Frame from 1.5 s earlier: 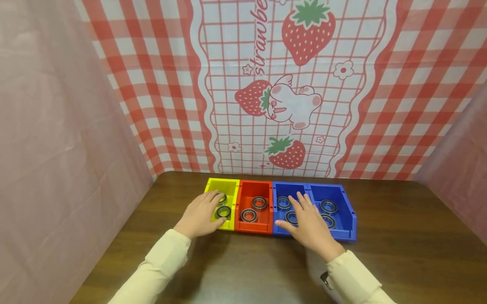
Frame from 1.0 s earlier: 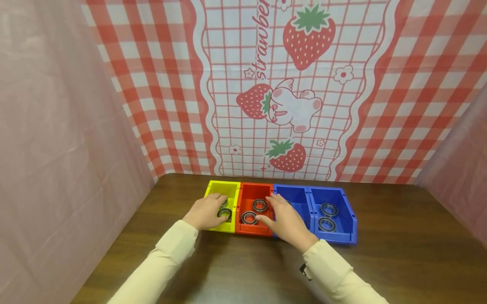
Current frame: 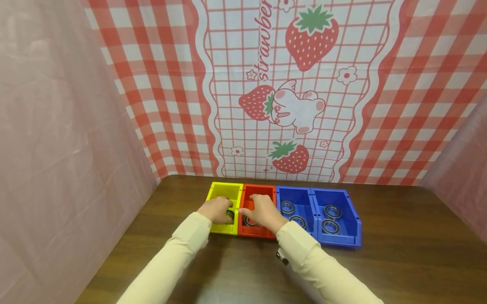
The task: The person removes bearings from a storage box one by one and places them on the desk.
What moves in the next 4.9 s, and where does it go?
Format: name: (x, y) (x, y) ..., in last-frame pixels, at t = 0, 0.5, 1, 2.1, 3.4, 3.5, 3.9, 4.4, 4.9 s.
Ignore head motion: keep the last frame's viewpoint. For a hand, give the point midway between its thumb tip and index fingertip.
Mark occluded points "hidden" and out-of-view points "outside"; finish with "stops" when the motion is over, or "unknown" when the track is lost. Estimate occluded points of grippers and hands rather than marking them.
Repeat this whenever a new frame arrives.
black and silver ball bearing: (229, 216) (229, 216) (229, 216) (229, 215) (220, 211) (220, 212) (213, 221) (206, 236) (202, 248)
left hand: (237, 214) (234, 217) (234, 219) (236, 213) (231, 209) (231, 210) (225, 218) (219, 233) (214, 244)

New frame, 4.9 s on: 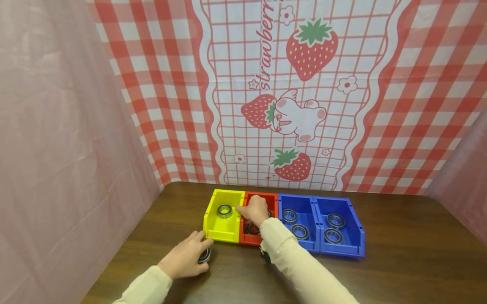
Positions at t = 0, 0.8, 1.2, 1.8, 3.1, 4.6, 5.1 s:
left hand: (216, 251) (214, 254) (221, 242) (229, 216) (237, 212) stops

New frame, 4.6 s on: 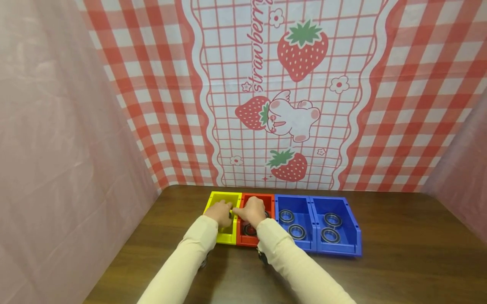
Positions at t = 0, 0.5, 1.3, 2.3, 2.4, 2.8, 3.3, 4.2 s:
black and silver ball bearing: (229, 215) (228, 216) (227, 218) (223, 228) (224, 233) (226, 248) (224, 259) (222, 260)
left hand: (235, 212) (236, 215) (236, 218) (233, 230) (234, 233) (235, 250) (233, 260) (230, 261)

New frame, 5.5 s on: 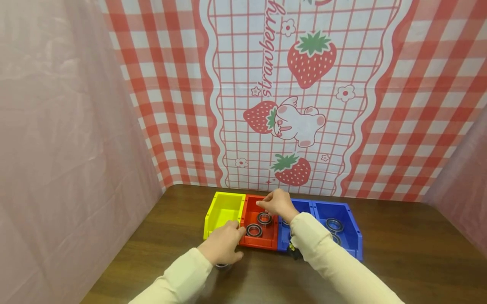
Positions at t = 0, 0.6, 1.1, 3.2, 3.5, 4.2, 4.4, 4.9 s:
black and silver ball bearing: (254, 231) (254, 231) (254, 231) hidden hidden (266, 225) (264, 228) (260, 236)
left hand: (247, 244) (259, 218) (265, 217) unknown
right hand: (264, 203) (280, 204) (281, 214) stops

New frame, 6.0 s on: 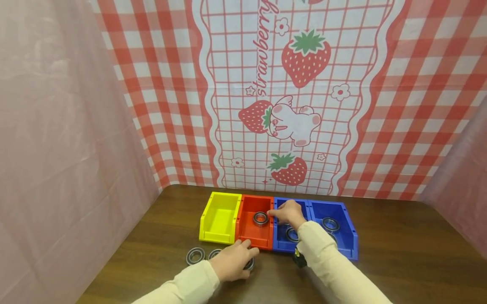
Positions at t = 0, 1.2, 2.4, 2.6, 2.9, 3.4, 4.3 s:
left hand: (257, 264) (256, 266) (267, 221) (267, 223) (266, 226) (263, 230) (270, 221)

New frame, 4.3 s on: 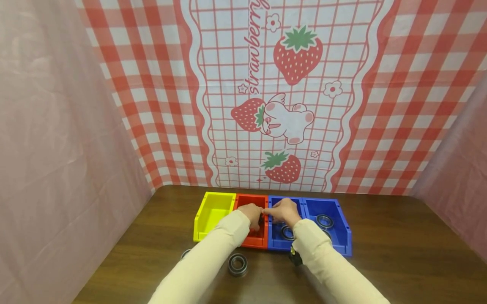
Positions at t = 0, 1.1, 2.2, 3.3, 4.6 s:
black and silver ball bearing: hidden hidden (255, 237) (265, 268) (261, 266)
left hand: (265, 220) (266, 218) (265, 238) (274, 271) (273, 217)
right hand: (272, 212) (272, 212) (271, 213) (271, 213) (284, 221)

